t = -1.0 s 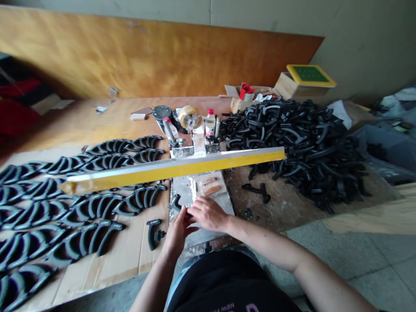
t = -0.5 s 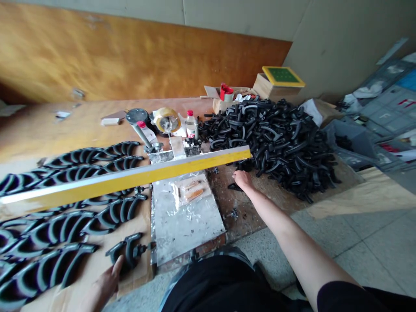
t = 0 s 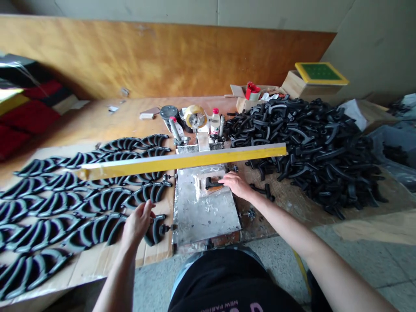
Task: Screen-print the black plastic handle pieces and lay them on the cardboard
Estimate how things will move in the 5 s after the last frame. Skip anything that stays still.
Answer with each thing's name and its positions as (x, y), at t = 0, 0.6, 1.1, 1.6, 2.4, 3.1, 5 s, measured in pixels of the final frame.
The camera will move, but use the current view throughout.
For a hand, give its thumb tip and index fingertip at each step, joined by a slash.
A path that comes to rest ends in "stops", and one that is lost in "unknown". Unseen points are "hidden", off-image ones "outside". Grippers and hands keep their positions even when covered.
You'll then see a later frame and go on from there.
screen-printing frame with yellow edge: (188, 159) (200, 157) (209, 201) (209, 200) (208, 201) (199, 160) (205, 203)
small wooden squeegee: (203, 141) (203, 141) (203, 141) (206, 168) (193, 173) (190, 148) (190, 148)
black plastic handle: (214, 183) (200, 188) hidden hidden hidden (204, 183) (117, 242)
right hand: (226, 183)/(221, 182) (201, 195)/(198, 183) (229, 159)/(228, 149) (212, 171)/(209, 170) (204, 180)/(199, 176) (212, 187)/(211, 183) (232, 160)/(232, 151)

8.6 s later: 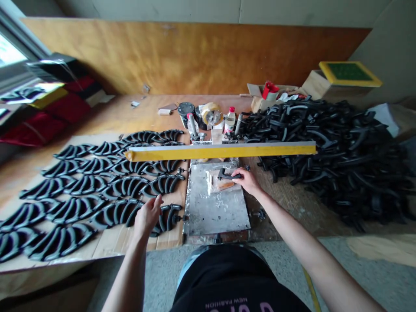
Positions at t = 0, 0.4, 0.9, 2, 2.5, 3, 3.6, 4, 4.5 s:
screen-printing frame with yellow edge: (221, 151) (221, 151) (219, 195) (220, 196) (225, 172) (240, 143) stops
small wooden squeegee: (216, 136) (216, 136) (216, 136) (216, 181) (217, 137) stops
black plastic handle: (229, 176) (219, 180) hidden hidden hidden (196, 197) (137, 242) (134, 231) (133, 233)
left hand: (160, 198)/(161, 207) (166, 168)/(172, 172) (175, 185)/(182, 184) (190, 198)/(187, 192) (170, 164)/(178, 163) (192, 196)/(200, 203) (136, 239)/(142, 250) (133, 232)/(141, 243) (131, 243)/(138, 251)
right hand: (233, 180)/(231, 177) (223, 184)/(218, 179) (246, 159)/(245, 155) (220, 182)/(215, 181) (244, 154)/(244, 152) (205, 201)/(205, 199) (157, 228)/(167, 220) (156, 216)/(163, 212) (162, 193)/(168, 189)

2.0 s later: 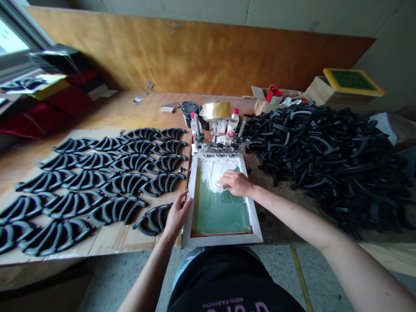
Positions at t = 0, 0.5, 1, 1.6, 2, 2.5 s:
screen-printing frame with yellow edge: (221, 198) (227, 173) (243, 145) stops
small wooden squeegee: (218, 182) (220, 138) stops
black plastic handle: hidden hidden (198, 197) (136, 240) (133, 229) (132, 231)
left hand: (191, 198)/(188, 192) (175, 164)/(182, 163) (194, 197)/(201, 204) (135, 237)/(140, 249) (132, 230)/(140, 242) (130, 241)/(137, 249)
right hand: (221, 183)/(217, 182) (246, 156)/(246, 154) (207, 202)/(206, 200) (157, 227)/(167, 219) (156, 215)/(163, 210) (162, 192)/(169, 188)

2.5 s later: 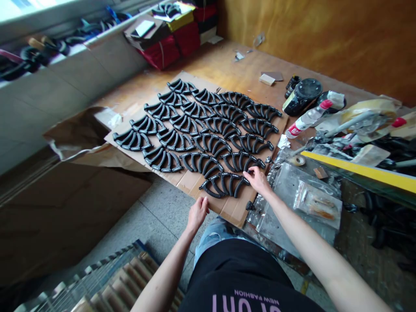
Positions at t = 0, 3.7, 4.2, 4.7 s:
cardboard sheet with rows of black handles: (202, 137) (160, 148) (50, 270) outside
left hand: (207, 198)/(207, 206) (13, 175)/(32, 183) outside unknown

